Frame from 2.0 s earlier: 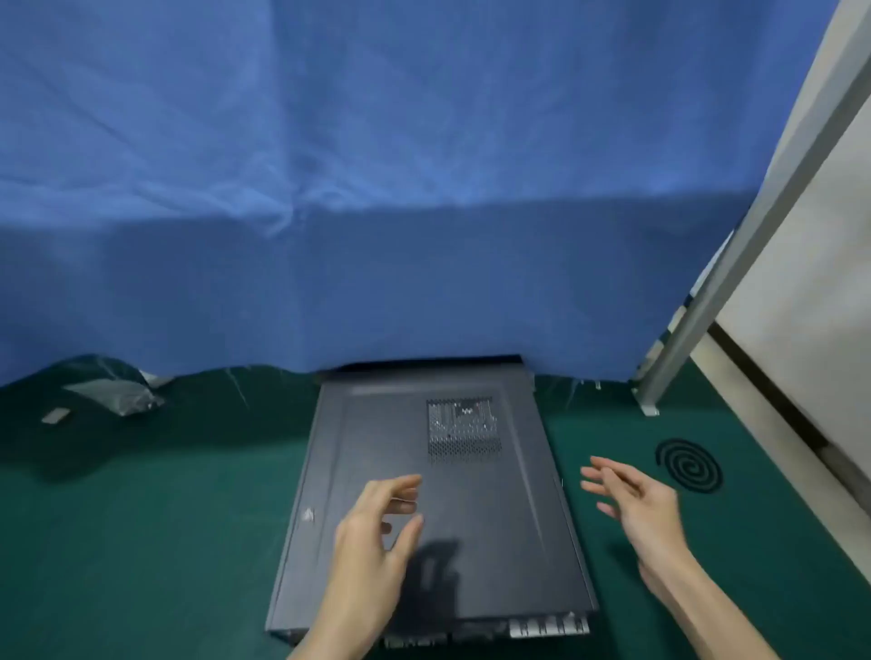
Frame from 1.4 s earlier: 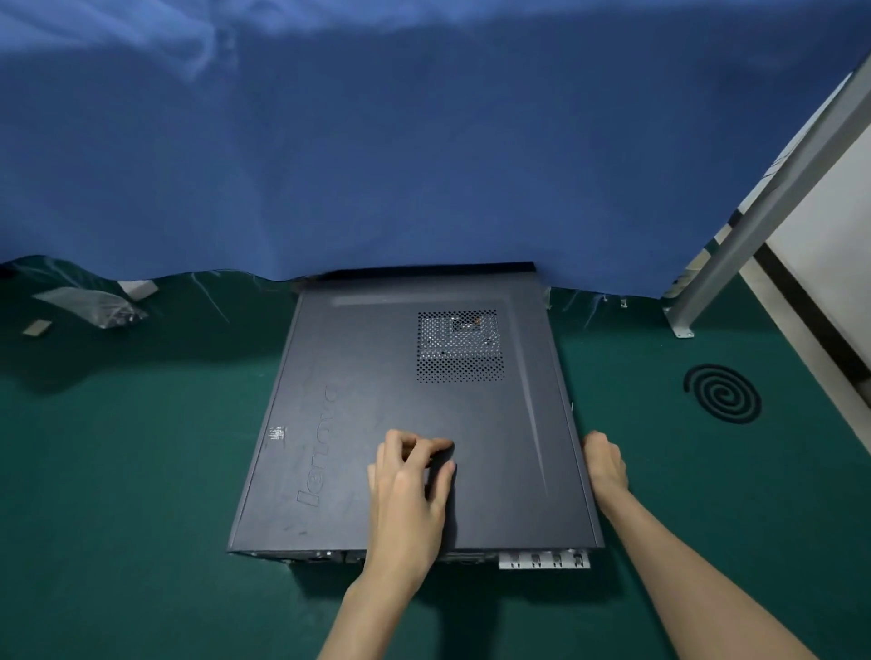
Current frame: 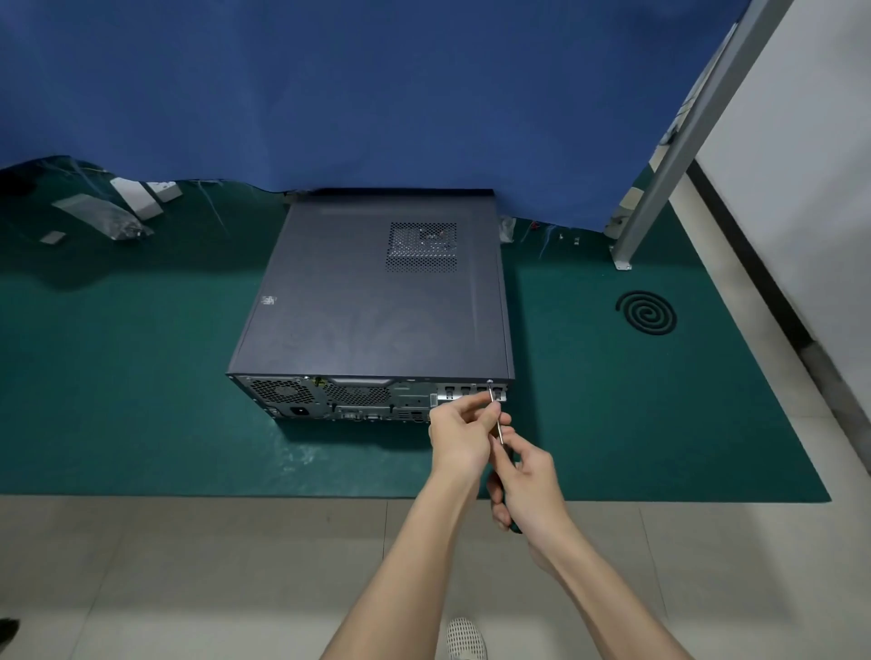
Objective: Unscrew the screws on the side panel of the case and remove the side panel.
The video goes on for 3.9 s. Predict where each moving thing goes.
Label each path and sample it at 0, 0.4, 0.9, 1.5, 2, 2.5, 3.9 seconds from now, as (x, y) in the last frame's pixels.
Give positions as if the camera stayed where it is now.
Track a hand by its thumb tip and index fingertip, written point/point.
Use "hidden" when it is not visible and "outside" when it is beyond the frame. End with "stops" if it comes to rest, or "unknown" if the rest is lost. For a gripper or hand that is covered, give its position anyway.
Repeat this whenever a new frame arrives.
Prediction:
left hand: (494, 408)/(494, 398) (496, 409)/(496, 399) (496, 398)/(497, 392) (503, 396)/(506, 402) (500, 391)/(505, 400) (505, 392)/(509, 401) (507, 396)/(506, 406)
right hand: (490, 437)/(477, 447) (490, 436)/(483, 456) (489, 434)/(480, 457) (496, 431)/(487, 470) (504, 439)/(477, 462) (487, 437)/(482, 468) (486, 438)/(485, 456)

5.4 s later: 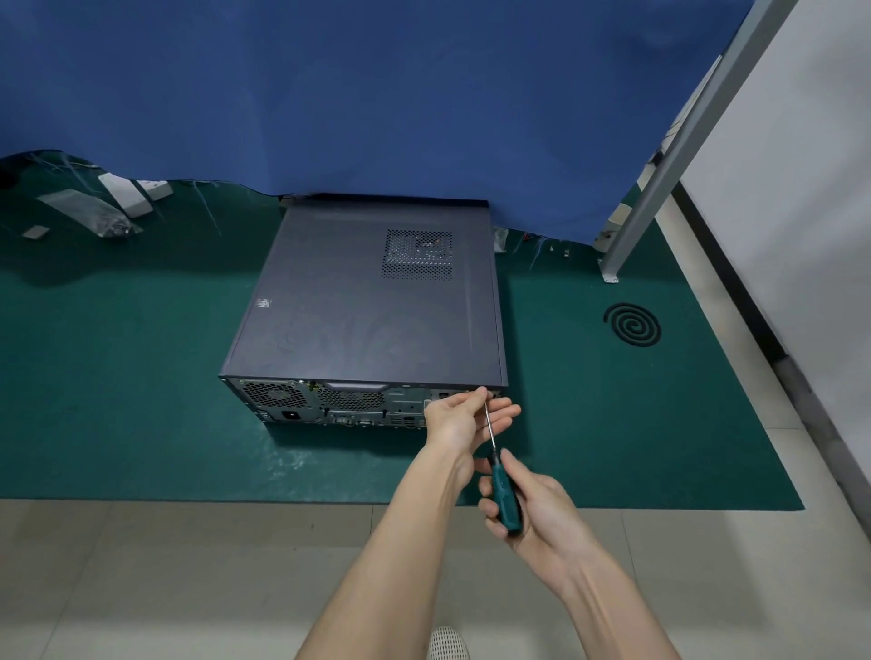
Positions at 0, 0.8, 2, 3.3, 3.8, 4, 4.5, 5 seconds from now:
green-handled screwdriver: (497, 464) (495, 464) (563, 362) (356, 362) (279, 461) (279, 459) stops
silver panel screw: (486, 393) hidden hidden (501, 353) hidden hidden hidden hidden
left hand: (487, 390)/(495, 398) (487, 392)/(499, 401) (517, 368)/(539, 358) (321, 357)/(340, 364) (289, 412)/(299, 401) (291, 405)/(302, 395) (295, 399)/(308, 396) (299, 404)/(305, 408)
right hand: (492, 450)/(471, 471) (482, 449)/(480, 470) (522, 362)/(526, 371) (341, 356)/(338, 377) (272, 449)/(254, 465) (277, 443)/(257, 453) (274, 437)/(255, 467) (282, 432)/(259, 469)

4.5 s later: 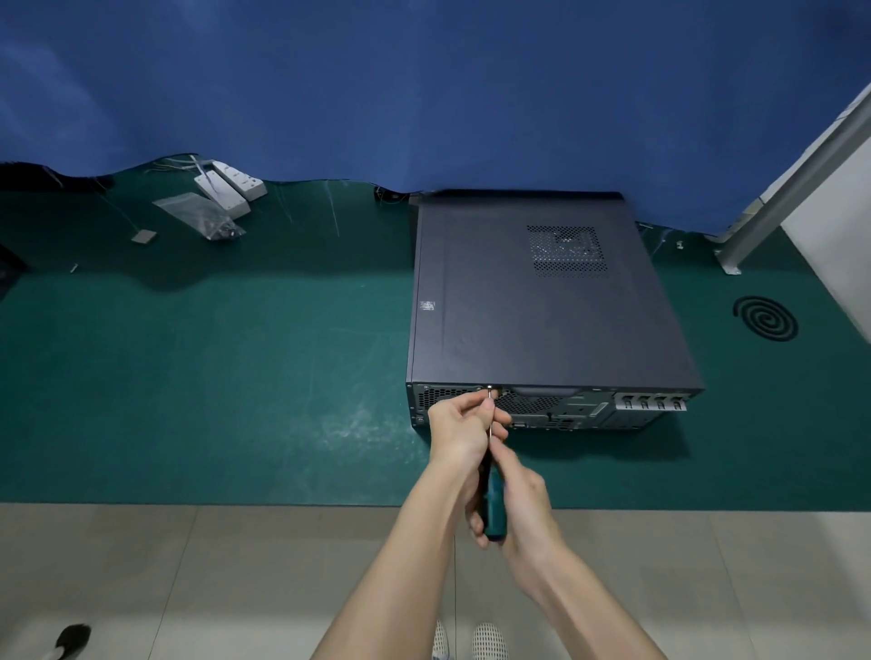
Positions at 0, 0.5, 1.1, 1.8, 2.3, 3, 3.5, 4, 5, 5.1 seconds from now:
green-handled screwdriver: (491, 465) (502, 462) (500, 459) (512, 460) (505, 464) (512, 462) (513, 461) (514, 459) (524, 454) (520, 450)
small dark screw: (490, 389) (491, 390) (491, 388) (490, 389) (494, 390) (492, 390) (493, 392) (492, 388) (507, 386) (504, 380)
left hand: (487, 405)/(494, 401) (497, 410)/(506, 414) (510, 411)/(507, 417) (511, 404)/(513, 414) (499, 399)/(511, 406) (494, 390)/(502, 396) stops
right hand: (485, 445)/(474, 476) (501, 440)/(484, 479) (485, 460)/(490, 490) (506, 445)/(498, 477) (508, 448)/(478, 475) (505, 454)/(493, 475) (508, 448)/(493, 473) (499, 450)/(499, 469) (509, 444)/(501, 464) (515, 440)/(489, 464)

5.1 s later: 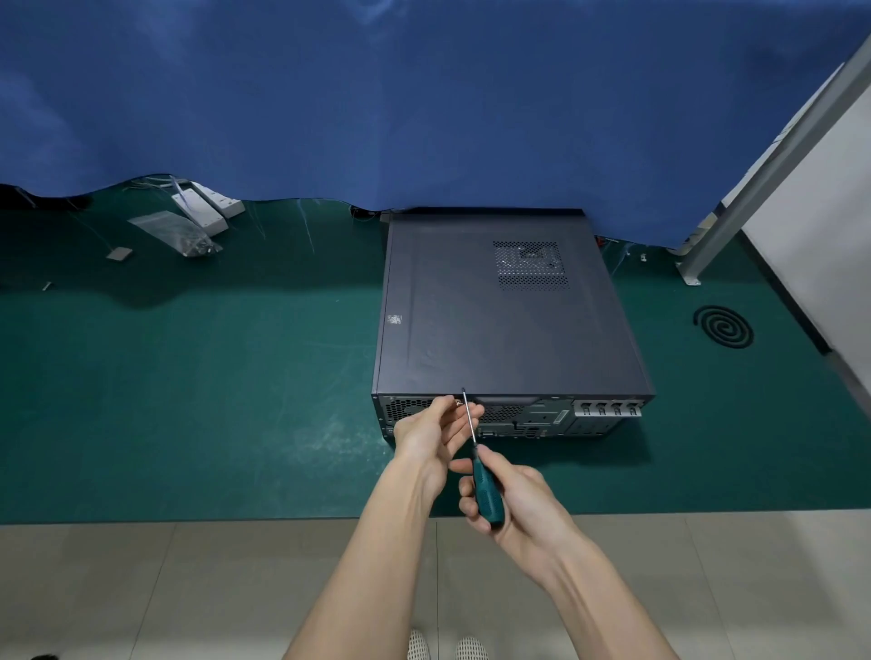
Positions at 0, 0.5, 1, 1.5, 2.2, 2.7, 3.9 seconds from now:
green-handled screwdriver: (478, 457) (534, 404) (716, 326) (669, 362) (540, 329) (406, 466) (389, 471)
small dark screw: (464, 391) hidden hidden hidden (652, 350) hidden hidden
left hand: (459, 401)/(463, 406) (499, 401)/(501, 399) (564, 325)/(569, 314) (555, 323)/(549, 309) (480, 404)/(485, 416) (401, 420)/(403, 412) (398, 415)/(405, 423)
right hand: (473, 448)/(449, 472) (507, 391)/(504, 416) (670, 333)/(672, 333) (659, 379)/(662, 380) (524, 335)/(524, 343) (395, 464)/(390, 483) (381, 466)/(390, 497)

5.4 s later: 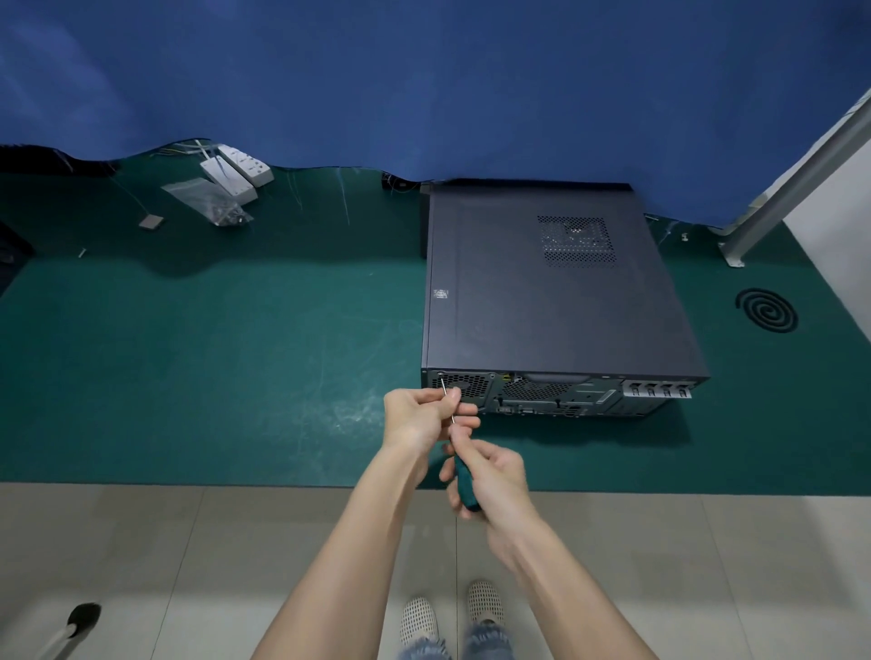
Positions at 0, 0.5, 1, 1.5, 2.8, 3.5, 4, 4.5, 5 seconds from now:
green-handled screwdriver: (456, 442) (454, 440) (458, 441) (456, 442) (460, 442) (484, 438) (546, 368) (738, 300) (714, 339)
left hand: (459, 393)/(463, 401) (455, 392)/(459, 394) (449, 386)/(450, 387) (434, 382)/(445, 382) (442, 376)/(455, 383) (443, 377)/(456, 387) (498, 359)/(500, 384) (631, 318)/(649, 287) (635, 300)/(631, 286)
right hand: (453, 425)/(438, 458) (451, 427)/(433, 452) (449, 429)/(441, 457) (449, 432)/(438, 447) (452, 438)/(441, 457) (464, 448)/(471, 452) (516, 351)/(507, 379) (691, 304)/(692, 306) (695, 354)/(703, 354)

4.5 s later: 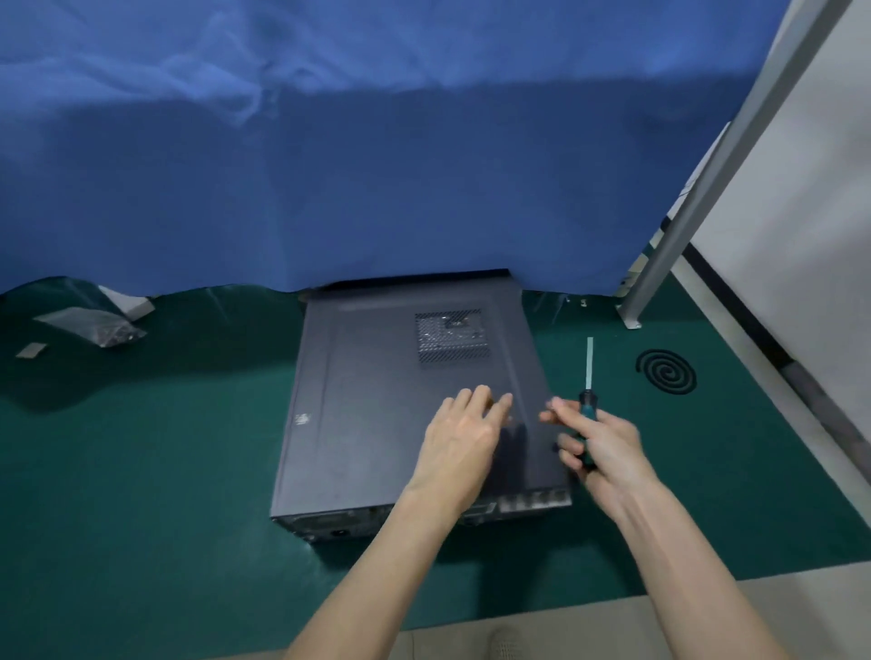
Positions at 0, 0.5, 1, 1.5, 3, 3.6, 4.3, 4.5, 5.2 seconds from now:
green-handled screwdriver: (588, 401) (614, 412) (631, 380) (408, 530) (352, 614) (358, 604) (357, 609) (376, 594) (370, 589)
left hand: (489, 431)/(502, 396) (507, 399)/(504, 383) (502, 443)/(499, 437) (361, 540)/(375, 543) (363, 537)/(367, 532) (365, 526)/(373, 531) (365, 537)/(368, 532) (373, 538)/(375, 540) (368, 536)/(374, 532)
right hand: (547, 409)/(549, 410) (599, 430)/(605, 431) (605, 383)/(613, 395) (395, 531)/(393, 560) (341, 576)/(335, 626) (338, 581)/(334, 625) (360, 574)/(335, 625) (359, 587)/(368, 636) (359, 584)/(361, 638)

